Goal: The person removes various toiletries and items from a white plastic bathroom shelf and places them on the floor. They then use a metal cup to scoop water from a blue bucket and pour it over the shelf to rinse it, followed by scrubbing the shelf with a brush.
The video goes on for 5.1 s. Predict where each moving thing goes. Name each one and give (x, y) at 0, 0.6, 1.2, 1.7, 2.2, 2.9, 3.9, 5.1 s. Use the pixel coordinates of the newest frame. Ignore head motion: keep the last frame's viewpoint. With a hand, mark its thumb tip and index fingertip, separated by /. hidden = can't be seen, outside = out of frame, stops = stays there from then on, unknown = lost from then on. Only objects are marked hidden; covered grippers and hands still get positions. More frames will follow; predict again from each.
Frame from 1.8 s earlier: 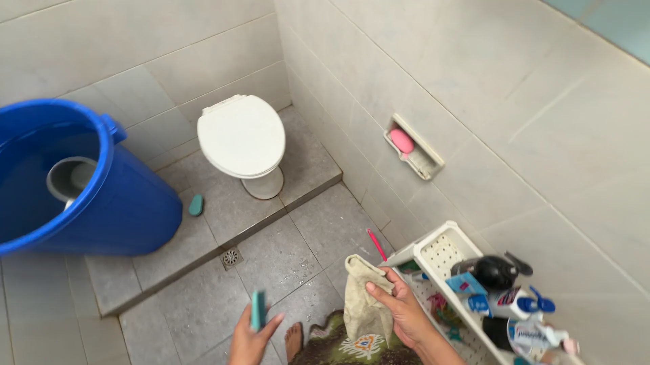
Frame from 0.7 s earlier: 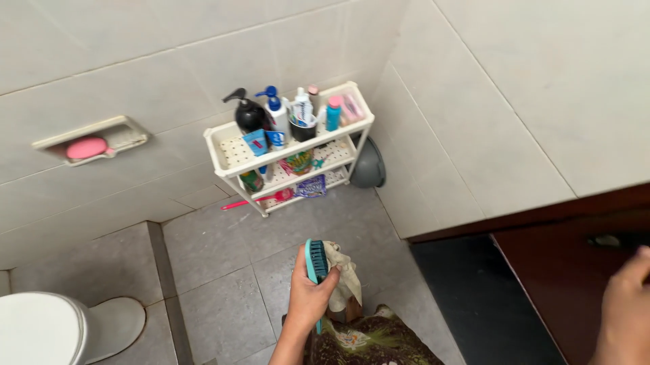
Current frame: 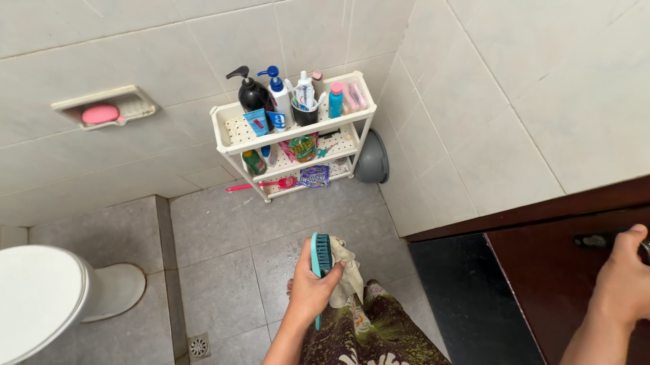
teal long-handled scrub brush: (320, 274) (300, 277) (272, 286) (129, 298) (89, 284) (102, 289) hidden (123, 259)
beige cleaning cloth: (346, 272) (321, 270) (273, 271) (118, 279) (79, 263) (74, 268) stops
black pump bottle: (254, 96) (254, 96) (254, 96) (254, 96) (254, 96) (254, 96) (254, 96) (171, 123)
light blue squeeze tube: (257, 123) (257, 123) (257, 123) (257, 123) (257, 123) (257, 123) (257, 123) (130, 154)
left hand: (343, 262)/(335, 245) (321, 261)/(309, 249) (272, 263)/(259, 250) (110, 275)/(104, 276) (80, 265)/(71, 271) (96, 284)/(80, 295) (246, 153)/(242, 146) (173, 161)/(166, 155)
right hand: (631, 249)/(636, 263) (578, 239)/(598, 239) (284, 278)/(279, 257) (143, 280)/(143, 265) (147, 256)/(154, 254) (149, 247)/(152, 247) (279, 132)/(279, 122) (207, 115)/(191, 110)

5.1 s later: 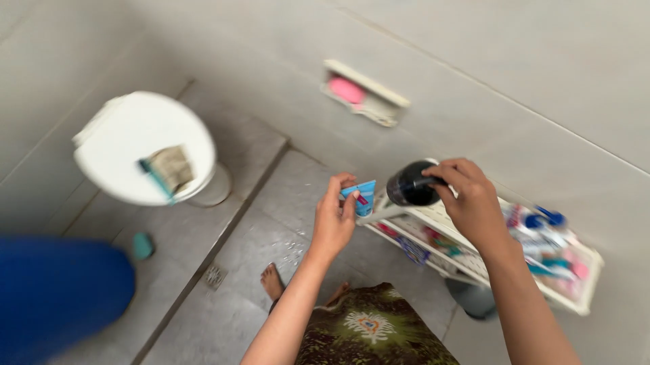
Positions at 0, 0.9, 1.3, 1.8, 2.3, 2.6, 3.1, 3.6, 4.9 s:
black pump bottle: (413, 184) (213, 203) (200, 205) (199, 202) (202, 207) stops
light blue squeeze tube: (361, 198) (165, 215) (173, 214) (189, 214) (192, 221) stops
small blue and white tube: (508, 251) (508, 251) (508, 251) (508, 251) (508, 251) (508, 251) (508, 251) (469, 234) (168, 260)
white bottle with blue pump: (526, 220) (526, 220) (526, 220) (526, 220) (526, 220) (526, 220) (526, 220) (537, 215) (197, 233)
left hand: (356, 192)/(354, 179) (185, 228)/(187, 228) (195, 228)/(194, 226) (207, 230)/(206, 228) (212, 242)/(200, 239) (235, 259)/(233, 253) (363, 213)/(364, 202) (442, 238)/(448, 233) (188, 266)/(189, 267)
right hand: (435, 188)/(428, 172) (224, 214)/(217, 207) (217, 212)/(209, 210) (215, 212)/(202, 205) (246, 217)/(241, 207) (302, 223)/(303, 215) (435, 249)/(443, 244) (490, 225)/(510, 212) (232, 225)/(226, 216)

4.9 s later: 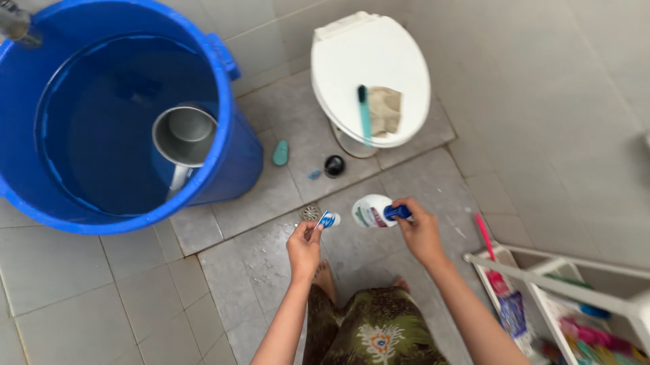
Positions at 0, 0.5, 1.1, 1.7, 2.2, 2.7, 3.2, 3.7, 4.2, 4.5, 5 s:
small blue and white tube: (328, 219) (296, 187) (300, 182) (310, 180) stops
white bottle with blue pump: (376, 211) (313, 174) (310, 172) (319, 173) stops
small brown bottle with peach cap: hidden hidden hidden hidden hidden outside outside outside outside outside (574, 322)
left hand: (320, 225)/(319, 225) (296, 194)/(295, 193) (300, 189)/(299, 188) (316, 224)/(308, 213) (421, 261)/(421, 252) outside/(637, 362) outside/(613, 359) outside outside outside (546, 316)/(537, 291)
right hand: (396, 215)/(397, 202) (320, 186)/(316, 177) (315, 185)/(310, 175) (394, 230)/(410, 215) (526, 336)/(545, 336) outside outside outside outside outside outside/(605, 356)

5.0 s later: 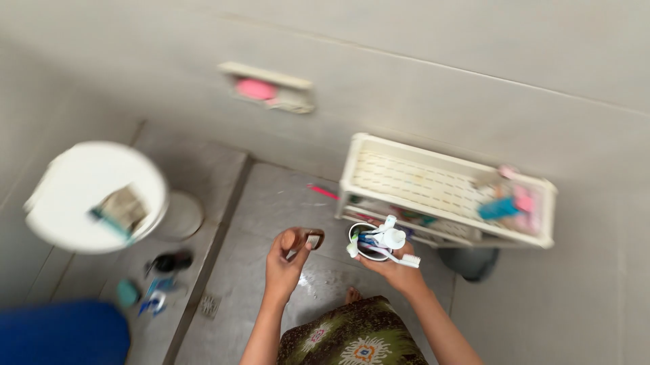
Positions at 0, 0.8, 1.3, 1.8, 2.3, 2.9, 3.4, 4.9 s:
black cup with toothbrushes and toothpaste: (370, 242) (135, 328) (174, 290) stops
small brown bottle with peach cap: (303, 239) outside (172, 310) (178, 305) (179, 305) (175, 300) stops
cream and rose-gold cylindrical device: (501, 176) hidden hidden hidden hidden hidden hidden (439, 172)
teal bottle with pink cap: (502, 208) hidden hidden hidden hidden hidden hidden (452, 211)
left hand: (309, 244)/(298, 230) (149, 353)/(136, 352) (188, 305)/(180, 306) (193, 302)/(186, 302) (195, 300)/(188, 301) (212, 312)/(199, 319) (225, 307)/(218, 303) (442, 185)/(436, 175)
right hand: (358, 259)/(366, 231) (162, 337)/(165, 305) (190, 298)/(188, 286) (193, 297)/(189, 283) (195, 298)/(188, 283) (222, 301)/(221, 287) (273, 280)/(275, 270) (438, 207)/(464, 205)

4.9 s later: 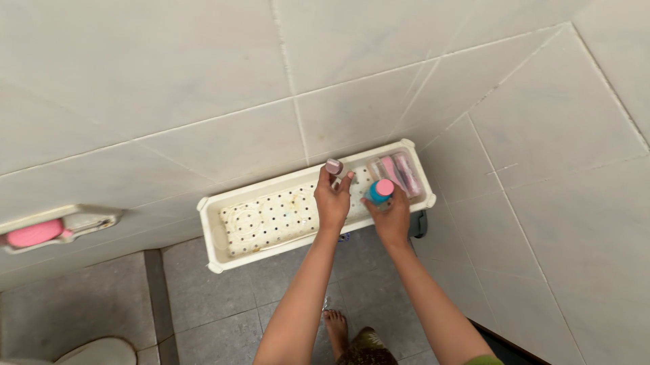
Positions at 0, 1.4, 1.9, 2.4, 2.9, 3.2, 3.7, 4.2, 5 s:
cream and rose-gold cylindrical device: (334, 172) outside outside outside outside stops
teal bottle with pink cap: (380, 192) outside outside outside outside outside outside outside outside
left hand: (351, 174)/(339, 166) outside outside outside outside outside outside outside outside
right hand: (362, 200)/(386, 182) outside outside/(68, 360) outside outside outside outside outside outside

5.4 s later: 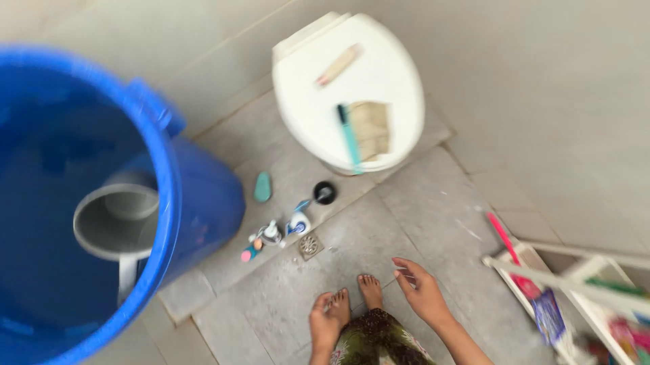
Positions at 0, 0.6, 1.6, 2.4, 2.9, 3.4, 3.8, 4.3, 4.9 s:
clear plastic box with pink contents: hidden outside outside outside outside outside outside (455, 193) (393, 137)
left hand: (335, 302)/(331, 290) outside outside outside outside outside (471, 352)/(434, 321) (438, 222)/(407, 207) (390, 212)/(373, 210)
right hand: (397, 274)/(395, 260) outside outside outside outside outside outside/(476, 339) (420, 229)/(450, 210) (378, 161)/(394, 151)

